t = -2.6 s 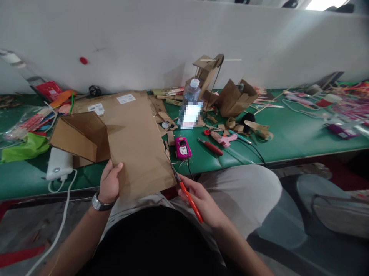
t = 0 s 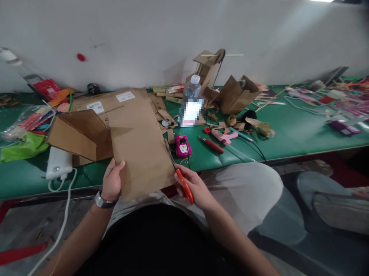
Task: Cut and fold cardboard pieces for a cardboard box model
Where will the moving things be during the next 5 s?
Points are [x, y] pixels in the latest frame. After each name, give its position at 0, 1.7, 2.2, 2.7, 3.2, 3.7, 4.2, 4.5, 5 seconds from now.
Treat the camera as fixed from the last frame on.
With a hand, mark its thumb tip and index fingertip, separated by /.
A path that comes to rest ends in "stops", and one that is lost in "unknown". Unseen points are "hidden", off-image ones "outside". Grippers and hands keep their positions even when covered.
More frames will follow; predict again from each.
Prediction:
creased cardboard sheet: [142, 156] [139, 174] [139, 177] [150, 152] [147, 155] [145, 164] [146, 165] [138, 166] [127, 172]
red-handled scissors: [179, 175] [179, 164] [169, 174] [189, 163] [208, 140] [192, 154] [199, 151] [183, 161] [176, 164]
right hand: [173, 174]/[168, 167] [166, 166]/[172, 159] [157, 182]/[162, 173] [179, 167]/[178, 160] [189, 142]/[198, 136] [177, 157]/[186, 147] [182, 154]/[190, 147] [173, 162]/[178, 155] [172, 166]/[173, 160]

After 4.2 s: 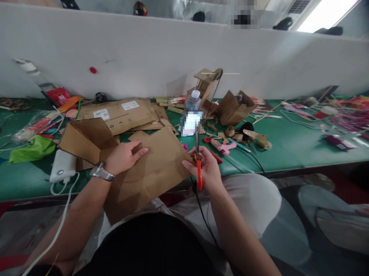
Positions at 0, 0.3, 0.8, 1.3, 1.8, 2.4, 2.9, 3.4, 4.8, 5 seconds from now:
creased cardboard sheet: [147, 172] [138, 172] [128, 178] [125, 178] [124, 181] [124, 181] [124, 180] [126, 180] [125, 182] [125, 182]
red-handled scissors: [198, 159] [182, 169] [176, 171] [175, 172] [174, 174] [170, 178] [169, 178] [174, 172] [178, 176] [177, 177]
left hand: [147, 148]/[142, 144] [147, 152]/[145, 142] [160, 179]/[159, 158] [160, 179]/[159, 160] [161, 180]/[159, 161] [160, 180]/[160, 162] [160, 180]/[160, 162] [161, 179]/[160, 160] [156, 185]/[153, 160] [156, 185]/[153, 160]
right hand: [182, 162]/[190, 155] [173, 169]/[178, 163] [171, 173]/[172, 168] [172, 175]/[171, 168] [168, 176]/[168, 171] [165, 179]/[165, 175] [165, 179]/[163, 174] [176, 179]/[173, 167] [166, 180]/[174, 177] [164, 183]/[173, 177]

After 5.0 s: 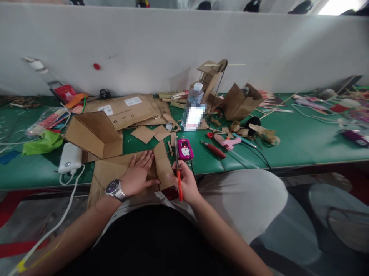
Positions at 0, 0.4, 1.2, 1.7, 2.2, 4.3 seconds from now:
creased cardboard sheet: [128, 175] [129, 174] [128, 175] [136, 169] [131, 171] [123, 164]
red-handled scissors: [178, 170] [177, 172] [178, 170] [191, 166] [175, 173] [163, 181]
left hand: [158, 179]/[155, 154] [158, 179]/[155, 153] [158, 179]/[155, 153] [165, 178]/[160, 151] [162, 183]/[161, 154] [122, 170]/[73, 142]
right hand: [165, 175]/[174, 171] [164, 177]/[173, 169] [164, 179]/[173, 168] [179, 169]/[185, 162] [161, 182]/[170, 170] [153, 186]/[162, 176]

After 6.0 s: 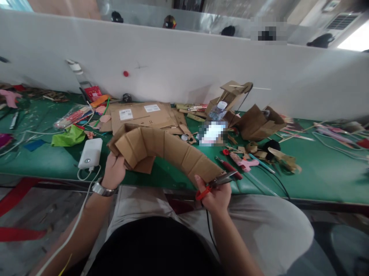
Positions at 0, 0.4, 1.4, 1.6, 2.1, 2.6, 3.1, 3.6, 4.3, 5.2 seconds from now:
creased cardboard sheet: [164, 146] [168, 153] [165, 156] stops
red-handled scissors: [212, 186] [202, 193] [184, 210] [182, 212] [194, 197] [180, 204] [178, 205] [177, 202] [180, 202] [181, 204]
folded cardboard box piece: [131, 150] [147, 157] [150, 157] stops
left hand: [128, 154]/[129, 145] [140, 169]/[133, 142] [141, 165]/[141, 144] [141, 164]/[140, 144] [138, 163]/[138, 145] [145, 166]/[142, 144] [147, 170]/[141, 145] [142, 171]/[140, 144] [145, 171]/[140, 144] [147, 172]/[130, 140]
right hand: [195, 175]/[205, 177] [190, 182]/[195, 176] [174, 197]/[177, 200] [170, 200]/[175, 201] [181, 186]/[185, 181] [170, 191]/[172, 190] [162, 200]/[170, 194] [162, 201]/[169, 194] [164, 204]/[171, 190] [165, 205]/[171, 191]

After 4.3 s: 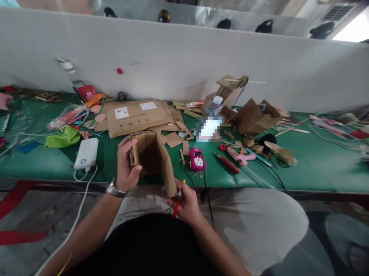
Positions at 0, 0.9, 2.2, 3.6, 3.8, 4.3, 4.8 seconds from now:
creased cardboard sheet: [161, 153] [161, 153] [155, 154] [156, 152] [158, 152] [154, 150] [162, 155]
red-handled scissors: [178, 198] [179, 199] [177, 204] [182, 200] [183, 199] [181, 195] [216, 187]
folded cardboard box piece: [148, 154] [147, 154] hidden [140, 152] [142, 152] [136, 150] [117, 147]
left hand: [141, 169]/[135, 142] [143, 169]/[125, 138] unknown
right hand: [162, 200]/[169, 187] [163, 201]/[169, 187] [161, 206]/[169, 199] [165, 201]/[173, 195] [168, 195]/[174, 192] [169, 191]/[171, 184] [199, 179]/[205, 179]

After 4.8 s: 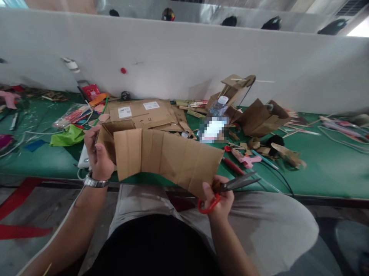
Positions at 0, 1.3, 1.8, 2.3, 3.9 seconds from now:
creased cardboard sheet: [164, 156] [190, 179] [187, 180] [191, 170] hidden
red-handled scissors: [220, 190] [264, 183] [259, 183] [268, 189] [187, 218]
left hand: [98, 145]/[101, 127] [148, 184]/[149, 179] [148, 181]/[149, 178] [153, 170]/[155, 170] unknown
right hand: [203, 181]/[209, 181] [241, 178]/[247, 175] [238, 177]/[243, 174] [242, 179]/[251, 178] [180, 226]/[174, 214]

